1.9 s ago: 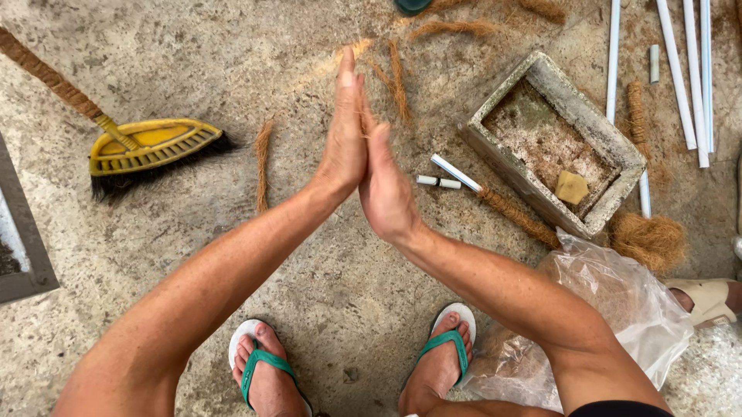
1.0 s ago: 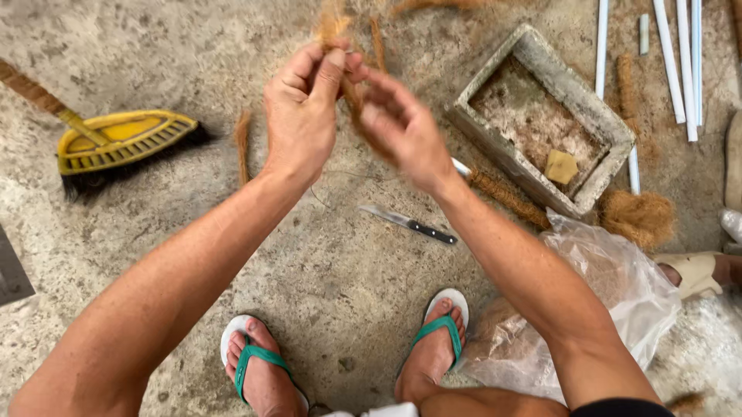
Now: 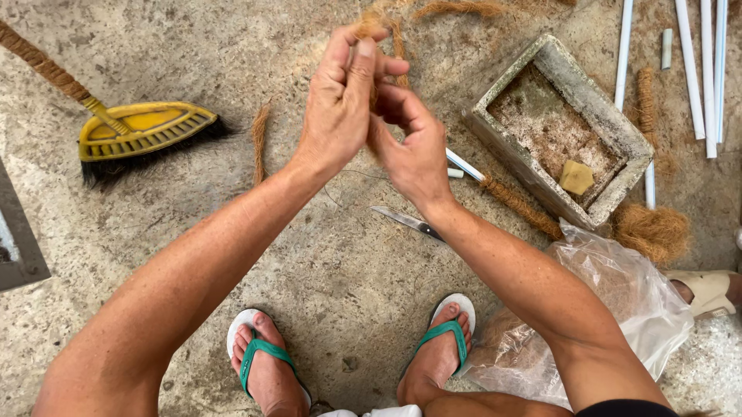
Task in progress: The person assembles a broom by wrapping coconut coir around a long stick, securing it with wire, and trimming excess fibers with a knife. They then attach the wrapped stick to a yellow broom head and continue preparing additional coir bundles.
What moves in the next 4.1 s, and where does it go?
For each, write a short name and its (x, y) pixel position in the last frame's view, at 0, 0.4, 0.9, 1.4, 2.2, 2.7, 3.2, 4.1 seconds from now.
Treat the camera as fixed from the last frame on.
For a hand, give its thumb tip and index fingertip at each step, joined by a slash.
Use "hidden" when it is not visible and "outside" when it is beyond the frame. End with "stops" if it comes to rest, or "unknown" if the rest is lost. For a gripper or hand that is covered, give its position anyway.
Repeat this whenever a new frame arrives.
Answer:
coconut coir bundle: (373, 75) (384, 104) (448, 109) (370, 85) (337, 85) (397, 87) (396, 117) (298, 142)
left hand: (368, 50)/(386, 30) (350, 53)/(356, 29) (429, 159)/(430, 121) (372, 98)/(365, 85) (334, 57)/(359, 50) (373, 83)/(382, 58) (399, 150)/(405, 134) (301, 166)/(275, 147)
right hand: (366, 117)/(369, 92) (383, 134)/(364, 102) (488, 74)/(461, 50) (372, 126)/(378, 95) (359, 144)/(350, 150) (385, 115)/(381, 94) (431, 114)/(419, 99) (393, 86)/(393, 76)

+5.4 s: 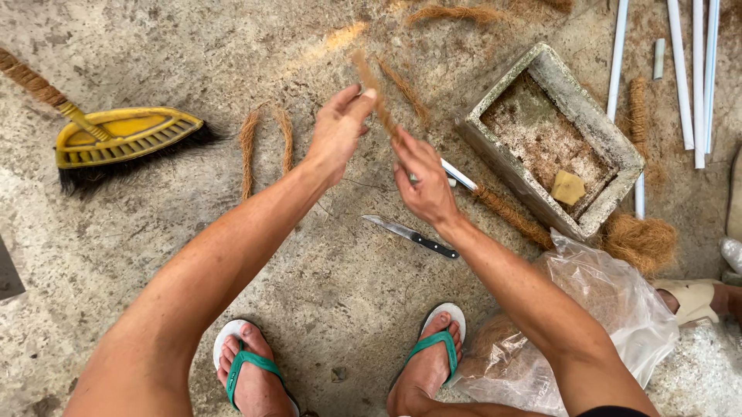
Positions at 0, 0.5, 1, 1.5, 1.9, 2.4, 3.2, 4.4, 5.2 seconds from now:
thin coconut coir bundle: (377, 98) (414, 117) (410, 163) (445, 154) (419, 124) (399, 131) (337, 167) (320, 157) (320, 157)
small thin coconut coir bundle: (401, 87) (401, 87) (401, 87) (401, 87) (401, 87) (401, 87) (401, 87) (383, 115) (470, 153)
left hand: (368, 100)/(363, 88) (405, 134)/(409, 115) (394, 115)/(392, 87) (434, 167)/(446, 148) (413, 119)/(418, 93) (369, 99)/(381, 90) (338, 186)/(340, 181) (331, 121)/(342, 120) (457, 188)/(452, 143)
right hand: (396, 166)/(391, 142) (410, 124)/(409, 109) (444, 166)/(412, 123) (518, 99)/(471, 68) (410, 136)/(409, 113) (404, 169)/(384, 140) (380, 150)/(384, 143) (389, 140)/(388, 112) (518, 108)/(484, 82)

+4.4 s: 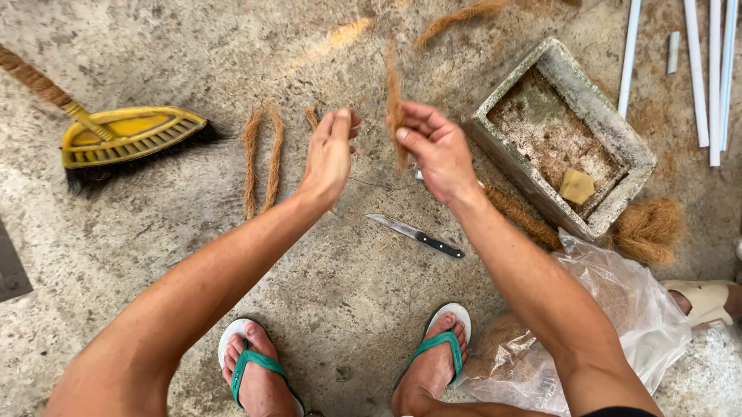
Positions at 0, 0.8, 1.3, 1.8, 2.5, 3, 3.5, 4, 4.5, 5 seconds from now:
small thin coconut coir bundle: (395, 110) (496, 159) (430, 145) (421, 147) (414, 148) (368, 86) stops
coconut coir bundle: (458, 16) (458, 16) (458, 16) (458, 16) (458, 16) (458, 16) outside (443, 138) (482, 153) (416, 156)
left hand: (342, 115)/(353, 115) (469, 186)/(465, 141) (423, 132)/(427, 120) (379, 91)/(383, 82) (410, 156)/(416, 145) (350, 101)/(328, 86) (365, 89)/(359, 74) (433, 47)/(451, 56) (466, 186)/(459, 130) (415, 150)/(415, 131)
right hand: (401, 135)/(400, 107) (535, 105)/(500, 77) (450, 121)/(433, 104) (406, 161)/(394, 132) (425, 108)/(421, 103) (452, 48)/(442, 57) outside (445, 131)/(439, 113) (539, 114)/(502, 71) (450, 135)/(437, 118)

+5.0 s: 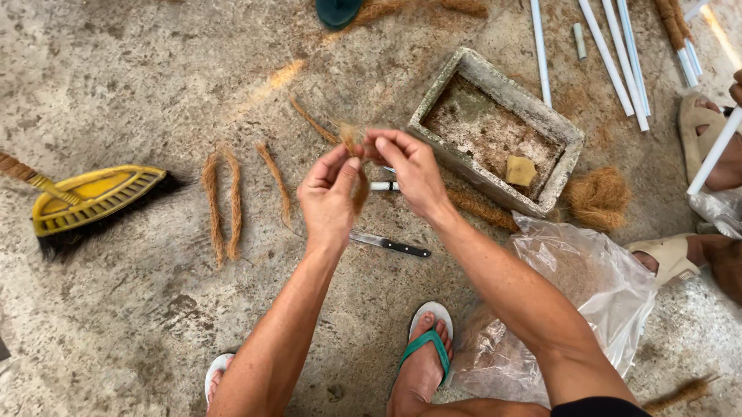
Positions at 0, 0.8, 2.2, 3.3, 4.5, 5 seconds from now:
coconut coir bundle: (356, 168) (332, 178) (313, 198) (361, 170) (296, 206) (250, 206)
left hand: (354, 163)/(350, 146) (309, 172)/(319, 142) (308, 184)/(329, 172) (369, 209)/(361, 194) (292, 196)/(294, 190) (309, 193)/(282, 167)
right hand: (379, 143)/(368, 132) (363, 188)/(337, 163) (347, 213)/(336, 196) (361, 172)/(363, 152) (369, 172)/(356, 182) (366, 179)/(361, 184)

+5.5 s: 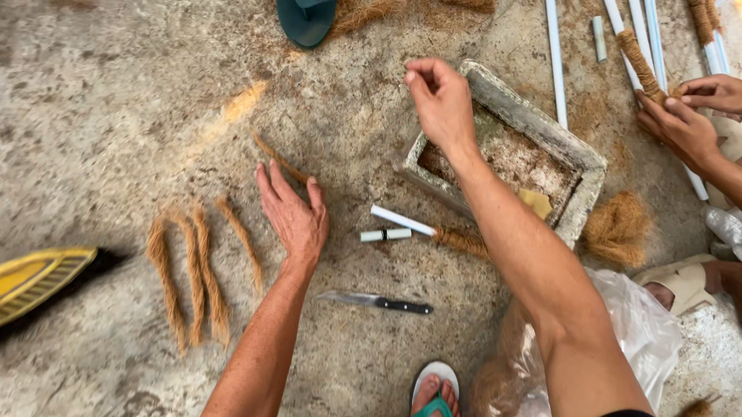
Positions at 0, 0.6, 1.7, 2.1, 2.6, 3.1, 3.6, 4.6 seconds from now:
coconut coir bundle: (365, 15) (365, 15) (356, 246) (364, 292) (393, 286) (420, 280) (347, 273) (424, 266)
left hand: (312, 182)/(270, 164) (322, 170)/(288, 149) (340, 237)/(356, 215) (325, 292)/(343, 235) (386, 341)/(384, 259) (417, 311)/(425, 288) (335, 280)/(333, 246) (415, 308)/(413, 282)
right hand: (408, 79)/(405, 74) (367, 30)/(350, 30) (362, 279)/(369, 240) (362, 293)/(357, 272) (435, 332)/(407, 248) (484, 251)/(438, 199) (357, 292)/(351, 269) (450, 237)/(422, 215)

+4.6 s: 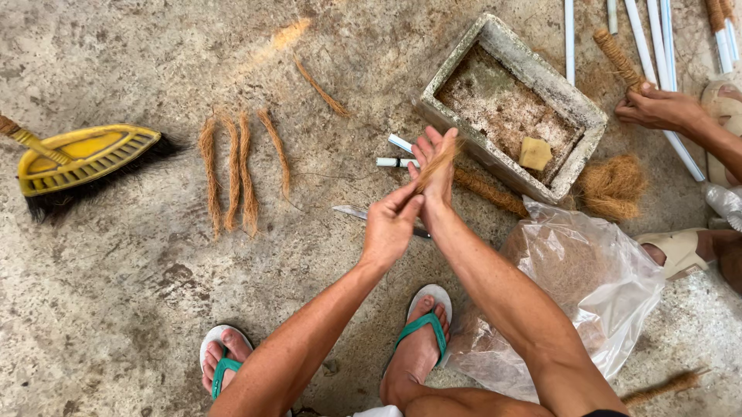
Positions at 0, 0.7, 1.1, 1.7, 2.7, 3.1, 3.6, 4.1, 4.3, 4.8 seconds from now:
coconut coir bundle: (431, 170) (356, 135) (386, 167) (363, 148) (259, 160) stops
thick coconut coir bundle: hidden hidden hidden hidden hidden hidden outside outside (455, 51) (411, 146)
left hand: (421, 198)/(421, 177) (344, 160)/(335, 140) (364, 166)/(372, 145) (373, 181)/(375, 171) (332, 161)/(313, 132) (343, 108)/(300, 96) (334, 97)/(295, 86) (332, 101)/(294, 89) (329, 99)/(293, 87) (402, 164)/(398, 159)
right hand: (457, 134)/(431, 130) (363, 178)/(361, 154) (402, 166)/(383, 153) (414, 150)/(397, 147) (379, 149)/(371, 150) (452, 9)/(451, 5) outside outside (462, 36)/(467, 18) (424, 130)/(423, 124)

